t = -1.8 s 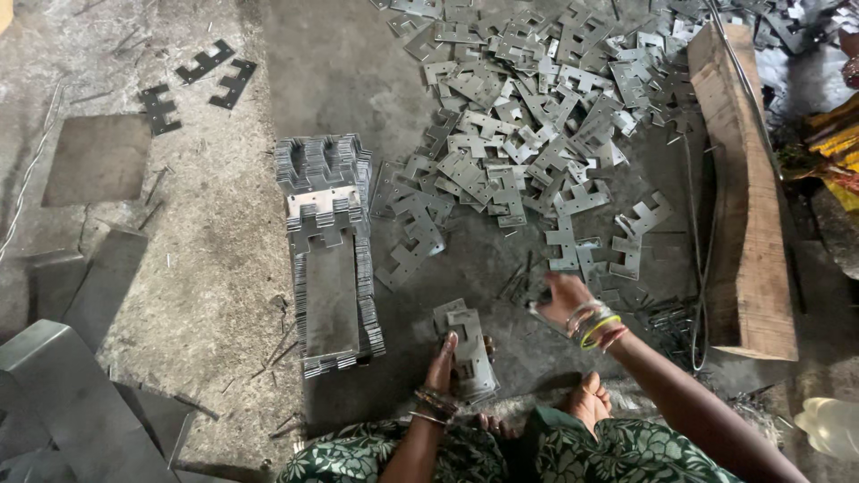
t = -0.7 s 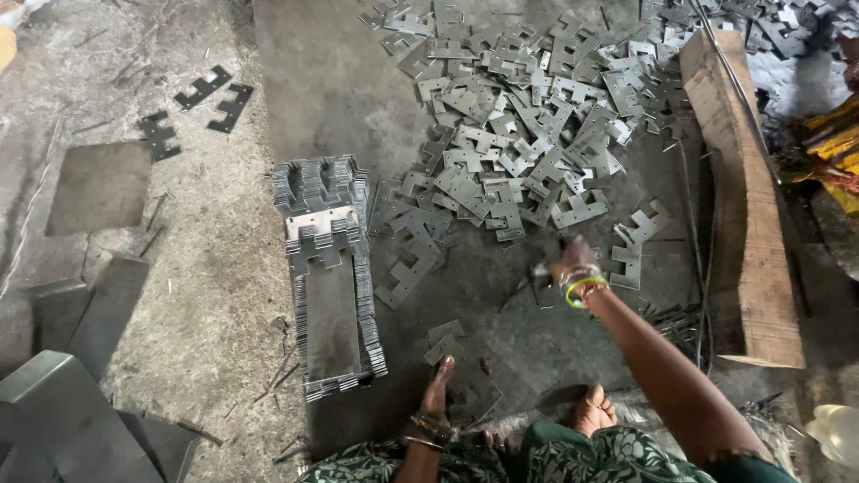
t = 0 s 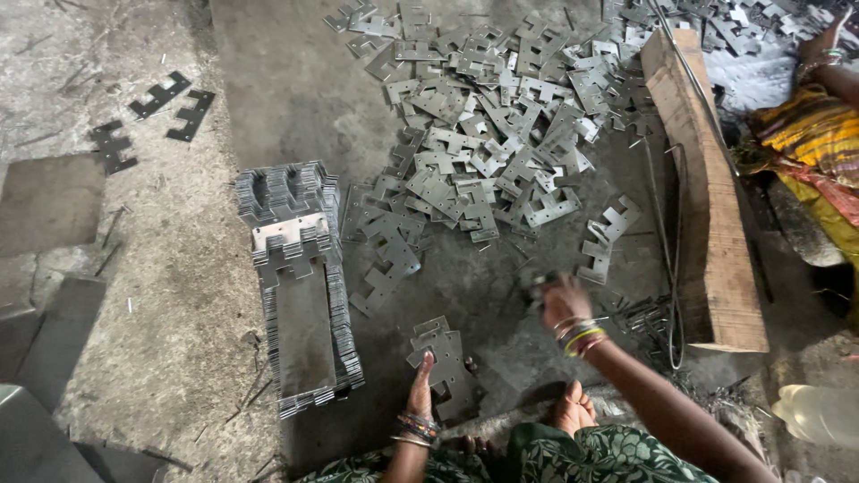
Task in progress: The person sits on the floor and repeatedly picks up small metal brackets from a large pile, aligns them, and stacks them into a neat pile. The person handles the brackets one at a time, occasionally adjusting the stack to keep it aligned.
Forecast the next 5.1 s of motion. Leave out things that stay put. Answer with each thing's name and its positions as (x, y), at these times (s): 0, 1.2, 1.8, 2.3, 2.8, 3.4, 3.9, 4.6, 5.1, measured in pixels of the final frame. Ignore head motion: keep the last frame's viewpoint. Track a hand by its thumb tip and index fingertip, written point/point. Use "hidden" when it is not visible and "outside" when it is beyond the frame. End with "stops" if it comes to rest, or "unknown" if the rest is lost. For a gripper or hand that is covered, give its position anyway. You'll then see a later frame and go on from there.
bunch of E-shaped metal brackets: (446, 369) (438, 373) (434, 375) (442, 370) (446, 366) (465, 364) (445, 366) stops
E-shaped metal bracket: (596, 256) (596, 256) (596, 256) (555, 269) (495, 310) (467, 338) hidden hidden hidden
left hand: (425, 352)/(432, 340) (434, 366)/(446, 359) (436, 372)/(450, 365) (423, 365)/(432, 352) (432, 355)/(437, 345) (433, 351)/(445, 337) (424, 350)/(443, 336) (429, 351)/(453, 347) (431, 341)/(433, 330)
right hand: (538, 300)/(542, 278) (502, 321)/(484, 292) (616, 270)/(620, 236) (570, 277)/(564, 257) (523, 314)/(509, 288) (494, 320)/(485, 294) (494, 326)/(475, 303) (530, 316)/(523, 303) (597, 383)/(569, 342)

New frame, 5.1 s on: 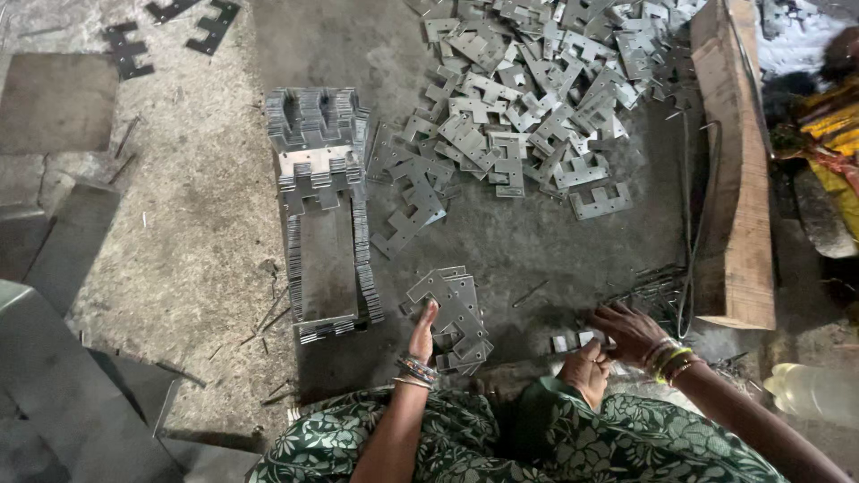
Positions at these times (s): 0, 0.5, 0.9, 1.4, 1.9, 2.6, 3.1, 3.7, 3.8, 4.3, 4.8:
bunch of E-shaped metal brackets: (452, 318) (444, 318) (442, 320) (440, 322) (432, 323) (449, 318) (455, 320) (450, 324) stops
E-shaped metal bracket: (570, 343) (570, 343) (570, 343) (535, 274) (528, 278) (565, 258) hidden hidden hidden hidden hidden
shiny E-shaped metal bracket: hidden hidden hidden hidden (660, 306) (660, 306) (656, 312) (658, 292) (652, 278) (639, 280) (467, 325)
left hand: (437, 295)/(437, 286) (418, 300)/(429, 293) (414, 301)/(421, 293) (415, 304)/(422, 296) (403, 311)/(433, 303) (431, 302)/(437, 295) (434, 299)/(446, 292) (426, 304)/(439, 289) (429, 303)/(440, 291) (432, 307)/(447, 302) (426, 304)/(435, 290)
right hand: (592, 350)/(570, 309) (594, 322)/(592, 294) (601, 324)/(613, 302) (557, 292)/(558, 269) (536, 291)/(527, 269) (557, 269)/(553, 247) (610, 290)/(640, 265) (652, 286)/(658, 283) (642, 286)/(650, 280) (624, 296)/(628, 281) (577, 281)/(563, 265)

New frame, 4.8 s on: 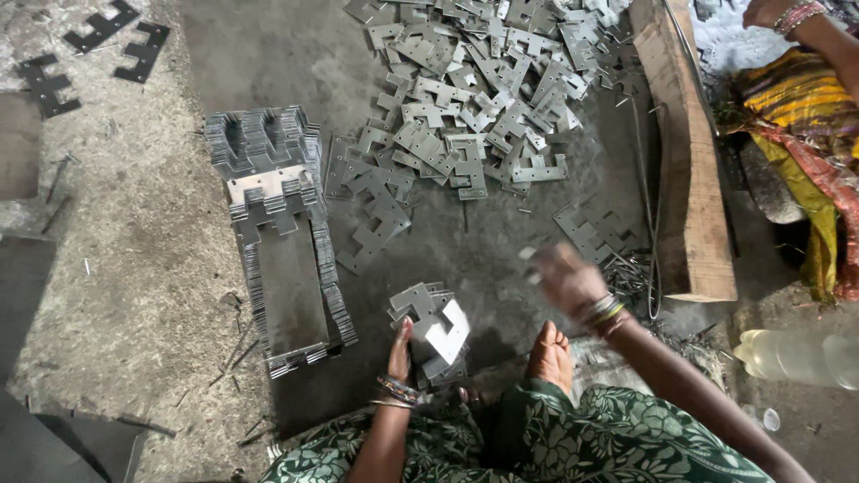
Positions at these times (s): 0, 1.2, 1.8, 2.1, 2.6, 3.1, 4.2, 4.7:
E-shaped metal bracket: (584, 232) (584, 232) (584, 232) (473, 255) (473, 263) (482, 246) hidden hidden
left hand: (406, 314)/(413, 297) (413, 311)/(418, 293) (414, 307)/(422, 290) (412, 309)/(417, 291) (417, 308)/(436, 302) (412, 316)/(436, 309) (425, 316)/(440, 310) (418, 316)/(449, 311)
right hand: (551, 272)/(535, 258) (481, 315)/(463, 296) (488, 290)/(465, 272) (495, 267)/(476, 240) (480, 281)/(473, 256) (500, 270)/(493, 244) (448, 331)/(439, 311) (499, 316)/(480, 308)

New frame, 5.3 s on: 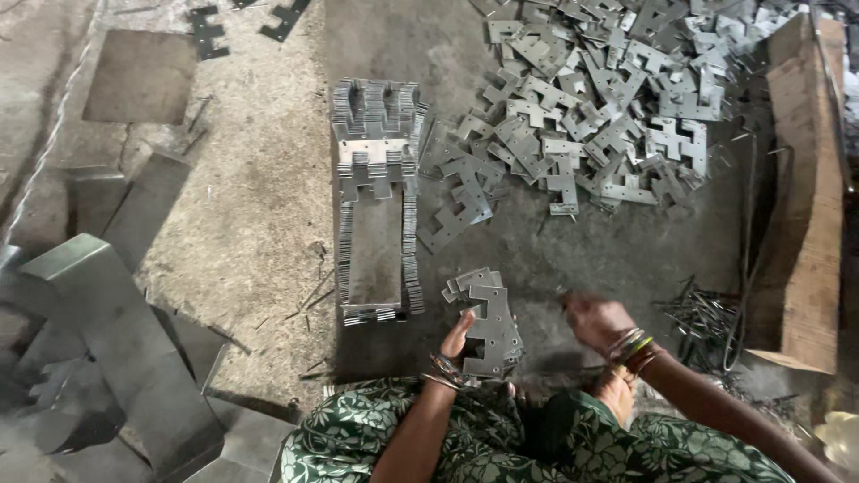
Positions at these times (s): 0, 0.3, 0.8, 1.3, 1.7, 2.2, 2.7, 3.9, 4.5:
bunch of E-shaped metal brackets: (489, 322) (486, 320) (485, 322) (539, 306) (510, 294) (536, 297) (539, 294) (540, 304) (540, 304)
dark E-shaped metal bracket: (369, 182) (369, 182) (369, 182) (369, 182) (369, 182) (369, 182) (369, 182) (374, 163) (377, 143)
left hand: (473, 303)/(493, 300) (476, 312)/(492, 311) (474, 320)/(489, 317) (519, 327)/(522, 294) (484, 264)/(483, 271) (508, 261)/(506, 242) (536, 278)/(513, 242) (379, 199)/(387, 180) (380, 186)/(406, 157)
right hand: (578, 315)/(568, 299) (550, 314)/(542, 294) (522, 324)/(516, 296) (537, 324)/(548, 273) (537, 315)/(539, 277) (542, 317)/(565, 262) (548, 317)/(551, 271) (550, 327)/(561, 282) (547, 327)/(558, 282)

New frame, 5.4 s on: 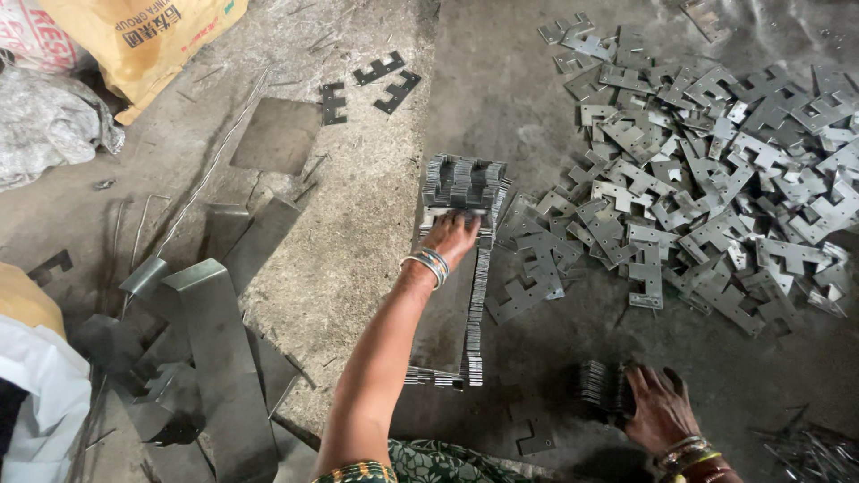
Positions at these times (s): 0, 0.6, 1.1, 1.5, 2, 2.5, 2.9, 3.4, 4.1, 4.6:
bunch of E-shaped metal brackets: (608, 388) (611, 392) (606, 385) (481, 269) (455, 217) stops
dark E-shaped metal bracket: (456, 203) (458, 219) (458, 223) hidden hidden hidden hidden hidden hidden hidden
E-shaped metal bracket: (529, 424) (529, 424) (529, 424) (529, 424) (529, 424) (529, 424) (529, 424) (529, 424) (529, 424) (531, 400)
left hand: (463, 233)/(479, 210) (459, 245)/(463, 222) (469, 249)/(467, 241) (468, 222)/(471, 214) (408, 187)/(430, 192) (444, 200)/(431, 180) (409, 168)/(424, 163) (415, 162)/(423, 167) (522, 428)/(509, 404) (517, 392)/(507, 364)
right hand: (616, 415)/(626, 366) (628, 423)/(632, 373) (603, 400)/(622, 356) (511, 316)/(519, 272) (458, 258)/(488, 189) (456, 258)/(503, 193) (474, 209)/(526, 160) (498, 214)/(534, 163) (665, 449)/(669, 435) (639, 383)/(651, 362)

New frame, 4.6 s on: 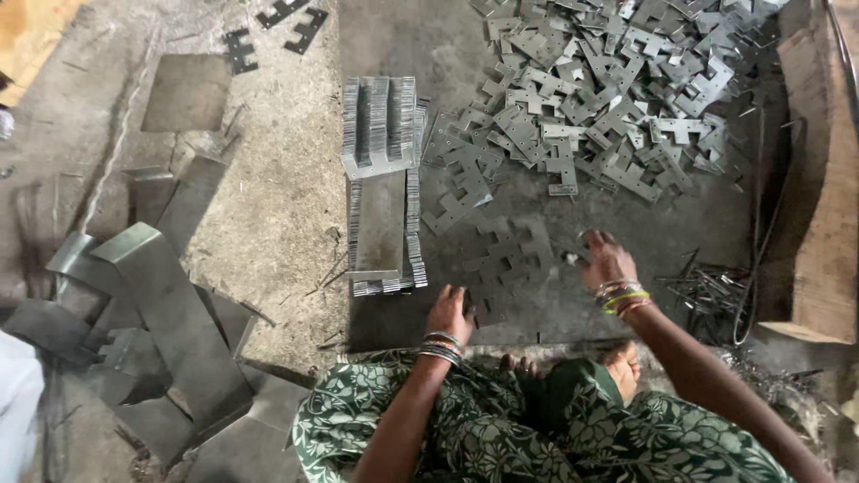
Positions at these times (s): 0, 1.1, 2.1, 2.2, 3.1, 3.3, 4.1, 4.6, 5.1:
long looped metal wire hook: (762, 225) (762, 225) (747, 210) (746, 204) (572, 7) outside (576, 186) (559, 130) (585, 199)
E-shaped metal bracket: (481, 298) (483, 274) (455, 302) (457, 302) hidden hidden (494, 296) (469, 320) (474, 302)
left hand: (476, 307)/(463, 285) (492, 257)/(473, 255) (457, 296)/(448, 292) (458, 299)/(447, 294) (542, 299)/(530, 292) (540, 304)/(529, 295) (534, 318)/(520, 287) (489, 314)/(478, 303) (490, 300)/(460, 280)
right hand: (579, 275)/(587, 254) (601, 304)/(598, 280) (705, 251)/(741, 255) (704, 236)/(737, 238) (582, 68)/(597, 58) (544, 22)/(551, 14) (623, 272)/(628, 250) (576, 182)/(592, 164) (607, 257)/(613, 249)

